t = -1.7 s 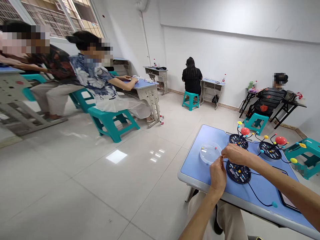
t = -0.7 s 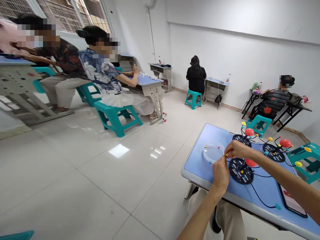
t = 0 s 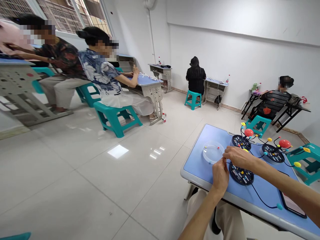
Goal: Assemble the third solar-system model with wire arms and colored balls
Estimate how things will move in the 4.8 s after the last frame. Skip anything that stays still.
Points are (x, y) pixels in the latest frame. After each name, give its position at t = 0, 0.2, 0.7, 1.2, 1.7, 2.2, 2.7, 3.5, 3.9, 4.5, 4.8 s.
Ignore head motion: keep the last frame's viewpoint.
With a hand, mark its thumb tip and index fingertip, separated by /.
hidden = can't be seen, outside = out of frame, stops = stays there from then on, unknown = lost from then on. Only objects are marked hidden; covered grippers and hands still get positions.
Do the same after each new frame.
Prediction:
small turquoise ball: hidden hidden hidden (212, 162) (212, 162) (212, 162) hidden hidden hidden (306, 205) (285, 188)
left hand: (224, 161)/(230, 161) (224, 161)/(230, 162) (223, 160)/(228, 163) (223, 160)/(228, 163) (223, 160)/(228, 164) (223, 161)/(229, 163) (223, 161)/(226, 158) (210, 161)/(207, 155) (216, 166)/(214, 159) (296, 213)/(301, 201) (257, 187)/(256, 178)
right hand: (232, 157)/(228, 162) (233, 158)/(231, 163) (229, 157)/(230, 163) (226, 156)/(226, 161) (228, 157)/(227, 163) (233, 159)/(230, 164) (226, 150)/(226, 153) (213, 159)/(213, 160) (231, 143)/(230, 144) (308, 208)/(297, 202) (285, 190)/(281, 188)

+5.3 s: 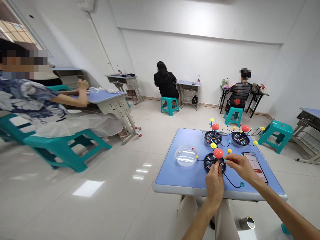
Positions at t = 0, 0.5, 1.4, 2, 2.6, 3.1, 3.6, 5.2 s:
left hand: (219, 167)/(221, 161) (219, 166)/(223, 163) (219, 166)/(224, 164) (219, 166)/(225, 166) (218, 168)/(225, 168) stops
right hand: (225, 161)/(222, 161) (222, 160)/(218, 161) (222, 160)/(218, 166) (223, 159)/(220, 163) (223, 159)/(222, 167) (224, 160)/(222, 168) (220, 161)/(221, 162) (224, 161)/(222, 167)

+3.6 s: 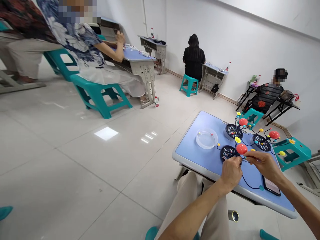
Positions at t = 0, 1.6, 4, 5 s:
solar-system model with black base, red sun and wire arms: (230, 155) (232, 155) (269, 151) (260, 149)
tiny red ball: (211, 135) (211, 135) (278, 153) hidden
left hand: (237, 162)/(243, 165) (238, 162)/(244, 165) (229, 160)/(222, 157) (242, 146)/(234, 145)
right hand: (246, 157)/(244, 158) (250, 158)/(244, 163) (285, 153)/(279, 155) (251, 143)/(244, 144)

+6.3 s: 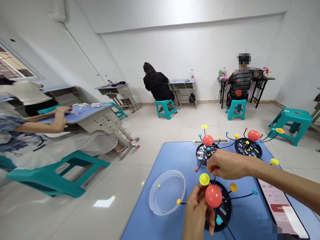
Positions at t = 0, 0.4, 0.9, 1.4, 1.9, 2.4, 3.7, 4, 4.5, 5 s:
left hand: (214, 192)/(213, 185) (213, 192)/(216, 188) (214, 194)/(213, 192) (215, 195)/(213, 194) (215, 195)/(215, 192) (215, 196)/(217, 193) (218, 198)/(218, 195) (219, 198)/(218, 195) (219, 201)/(219, 194) (217, 201)/(216, 190)
right hand: (219, 173)/(216, 180) (218, 175)/(212, 178) (219, 176)/(214, 180) (222, 174)/(214, 181) (221, 176)/(213, 180) (222, 179)/(218, 186) (221, 181)/(220, 185) (222, 183)/(218, 183) (223, 183)/(220, 184) (217, 179)/(209, 183)

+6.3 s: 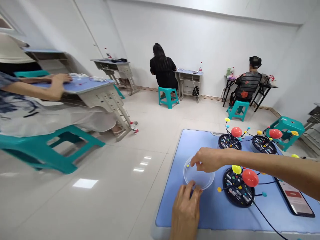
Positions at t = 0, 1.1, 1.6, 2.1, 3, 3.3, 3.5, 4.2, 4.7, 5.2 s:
solar-system model with black base, red sun and wire arms: (239, 187) (239, 187) (239, 187) (239, 187) (244, 187) (245, 190) (244, 191) (251, 196) (251, 196) (240, 191)
small orange ball: (219, 189) (219, 189) (219, 189) (219, 189) (218, 173) (217, 169) (216, 168) hidden hidden hidden
tiny yellow ball: (188, 165) hidden hidden hidden hidden hidden hidden (305, 182) (307, 177) (300, 175)
right hand: (199, 169)/(192, 168) (200, 157)/(197, 160) (248, 143)/(247, 145) (277, 151)/(276, 154) (273, 179)/(272, 181) (268, 179)/(267, 181) (267, 185)/(266, 186) (277, 176)/(271, 174) (274, 171)/(267, 168) (267, 168)/(262, 168)

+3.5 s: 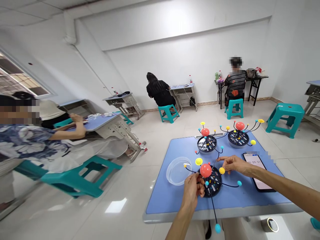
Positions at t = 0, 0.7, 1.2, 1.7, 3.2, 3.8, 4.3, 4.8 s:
solar-system model with black base, red sun and wire arms: (209, 180) (207, 182) (207, 182) (206, 180) (205, 182) (204, 183) (204, 183) (202, 186)
tiny yellow ball: hidden (233, 161) (229, 157) (223, 157) (211, 163) hidden hidden (209, 173)
left hand: (202, 172)/(201, 178) (197, 161)/(197, 168) (219, 163)/(216, 165) (222, 164)/(223, 166) (223, 166)/(224, 169) (222, 168)/(223, 169) (222, 170)/(225, 170) (203, 159)/(208, 162)
right hand: (224, 171)/(225, 172) (232, 162)/(232, 162) (229, 158)/(229, 157) (225, 158)/(225, 158) (223, 159)/(224, 162) (225, 159)/(221, 163) (231, 160)/(225, 164) (232, 161)/(226, 157)

